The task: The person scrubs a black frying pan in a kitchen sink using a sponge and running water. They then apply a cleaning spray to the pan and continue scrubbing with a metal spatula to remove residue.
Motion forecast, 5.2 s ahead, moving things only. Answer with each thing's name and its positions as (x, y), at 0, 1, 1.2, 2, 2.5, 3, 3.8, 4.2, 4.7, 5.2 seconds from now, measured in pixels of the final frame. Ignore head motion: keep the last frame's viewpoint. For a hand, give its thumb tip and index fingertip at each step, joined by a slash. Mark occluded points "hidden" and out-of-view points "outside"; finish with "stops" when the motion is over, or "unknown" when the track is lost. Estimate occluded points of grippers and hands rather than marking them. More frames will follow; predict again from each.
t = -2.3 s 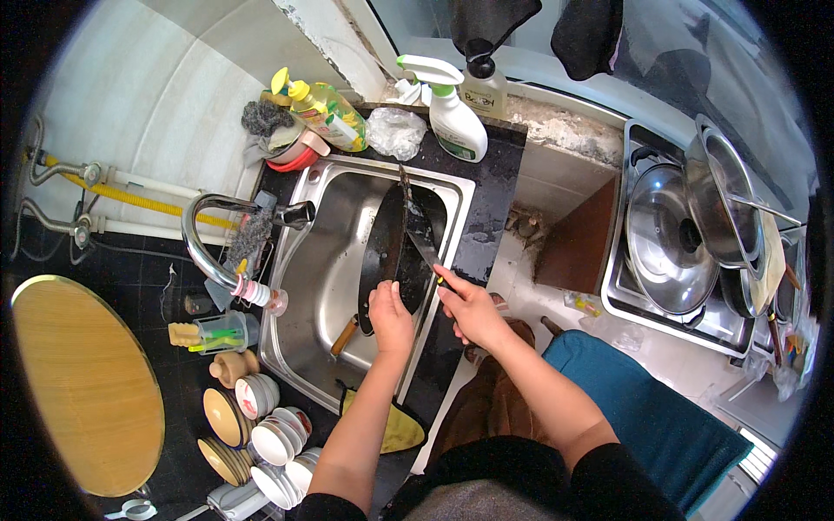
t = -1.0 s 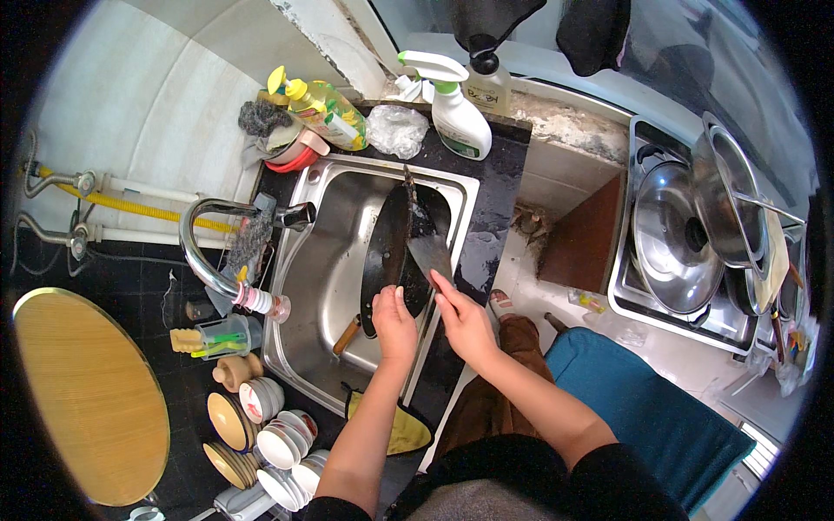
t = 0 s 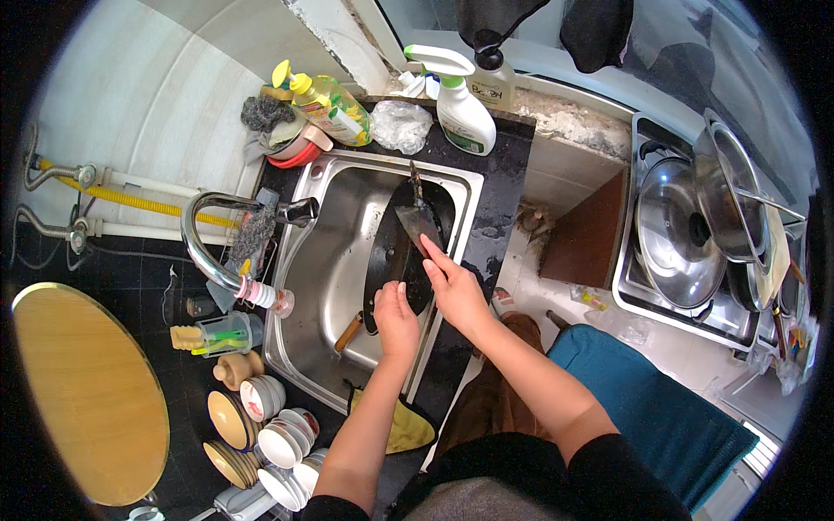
metal spatula with black and yellow handle: (422, 232) (433, 282) (409, 252) (429, 280) (438, 280) (432, 273) (432, 267) (432, 264) (434, 262) (441, 242)
right hand: (428, 267)/(427, 241) (431, 315)/(434, 284) (413, 288)/(414, 259) (432, 309)/(434, 281) (442, 312)/(443, 282) (428, 305)/(434, 278) (427, 296)/(431, 272) (430, 291)/(434, 267) (430, 289)/(434, 265) (442, 264)/(442, 247)

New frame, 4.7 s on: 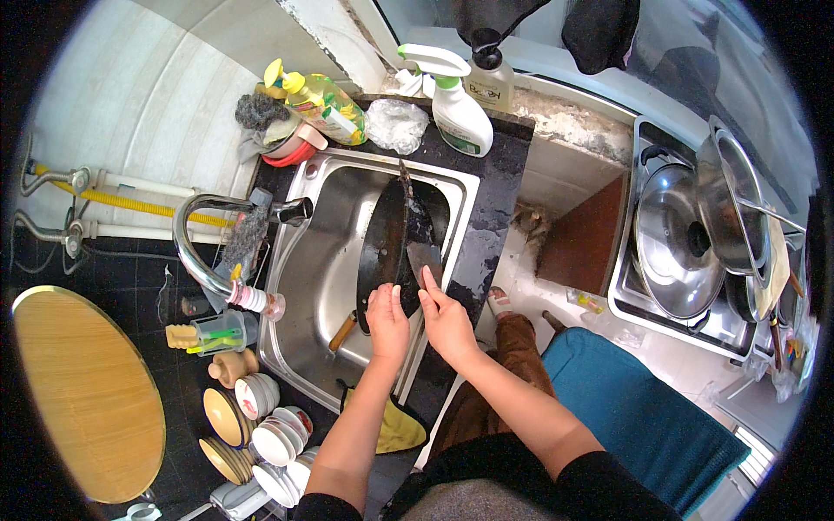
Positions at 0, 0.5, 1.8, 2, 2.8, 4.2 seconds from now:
metal spatula with black and yellow handle: (426, 266) (434, 245) (431, 233) (432, 243) (440, 237) (432, 230)
left hand: (394, 288)/(393, 288) (398, 292)/(397, 292) (406, 296)/(402, 295) (410, 296)/(402, 292) (398, 268)/(393, 274) (397, 265)/(391, 270)
right hand: (422, 293)/(426, 268) (434, 268)/(435, 250) (431, 254)/(433, 238) (432, 266)/(433, 248) (448, 265)/(443, 238) (430, 257)/(430, 234)

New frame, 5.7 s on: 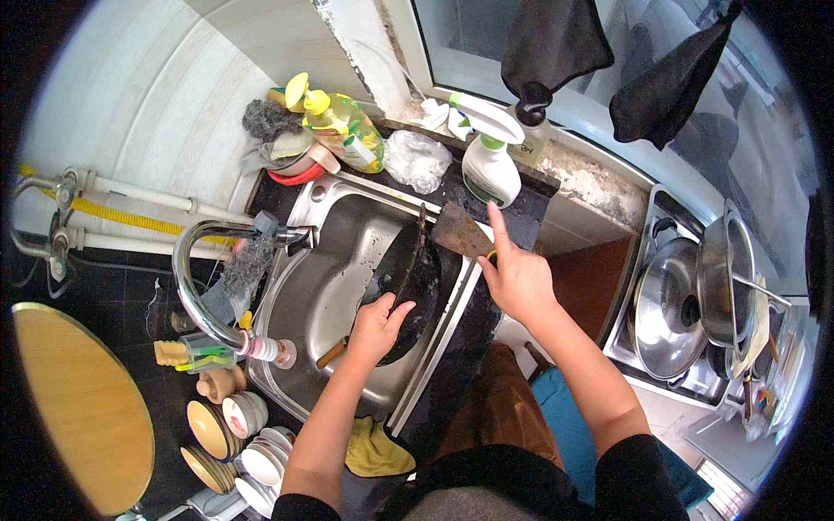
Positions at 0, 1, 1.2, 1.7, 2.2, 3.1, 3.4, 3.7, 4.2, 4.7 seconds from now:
metal spatula with black and yellow handle: (468, 237) (447, 240) (448, 242) (451, 246) (462, 245) (447, 244) (452, 237) (448, 245) (464, 251) (469, 243)
right hand: (484, 260)/(493, 206) (450, 241)/(471, 230) (450, 245)/(467, 234) (455, 249)/(474, 243) (466, 247)/(488, 237) (467, 250)/(470, 244) (458, 249)/(478, 238) (449, 249)/(468, 238) (471, 251)/(483, 242) (469, 257)/(476, 249)

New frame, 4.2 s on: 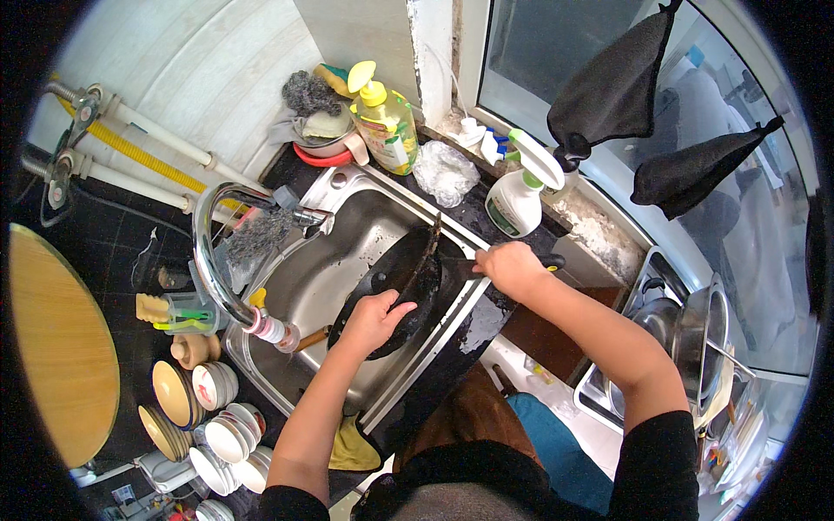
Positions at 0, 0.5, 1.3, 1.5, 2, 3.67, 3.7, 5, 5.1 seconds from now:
black frying pan with wooden handle: (399, 280) (400, 280) (399, 293) (393, 295) (396, 296) (399, 299) (395, 300) (402, 315) (397, 314)
metal spatula with black and yellow handle: (469, 268) (477, 263) (473, 270) (467, 270) (468, 313) (470, 322) (472, 319) (456, 274) (435, 297)
left hand: (411, 307)/(389, 311) (414, 307)/(390, 313) (433, 318)/(402, 321) (430, 330)/(403, 327) (405, 352)/(395, 348) (377, 347)/(372, 342) (372, 345)/(368, 340) (371, 318)/(367, 321) (368, 318)/(365, 320)
right hand: (477, 270)/(488, 264) (474, 276)/(481, 269) (473, 279)/(481, 278) (462, 281)/(471, 284) (464, 316)/(464, 326) (463, 333)/(470, 338) (468, 330)/(475, 334) (449, 283)/(457, 295) (427, 296)/(431, 314)

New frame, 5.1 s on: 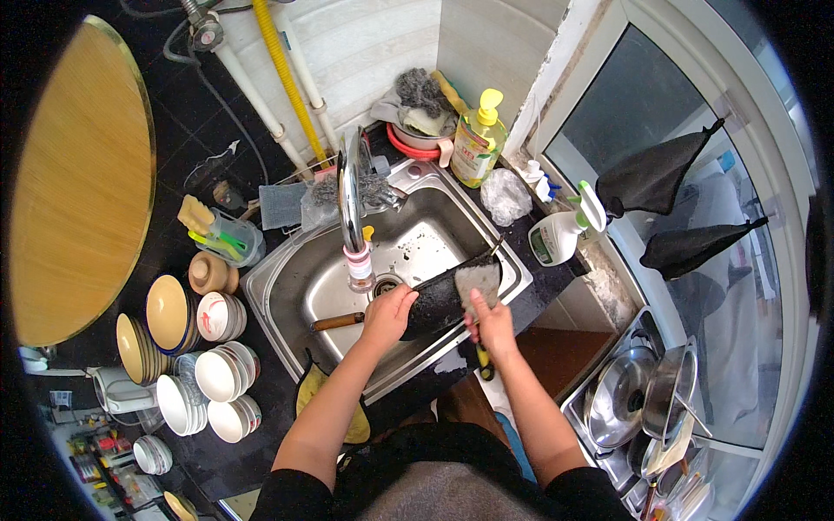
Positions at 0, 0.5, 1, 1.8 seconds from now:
metal spatula with black and yellow handle: (478, 292) (466, 300) (480, 286) (445, 311)
right hand: (474, 288)/(468, 306) (461, 300)/(458, 319) (477, 283)/(468, 305) (442, 310)/(441, 328)

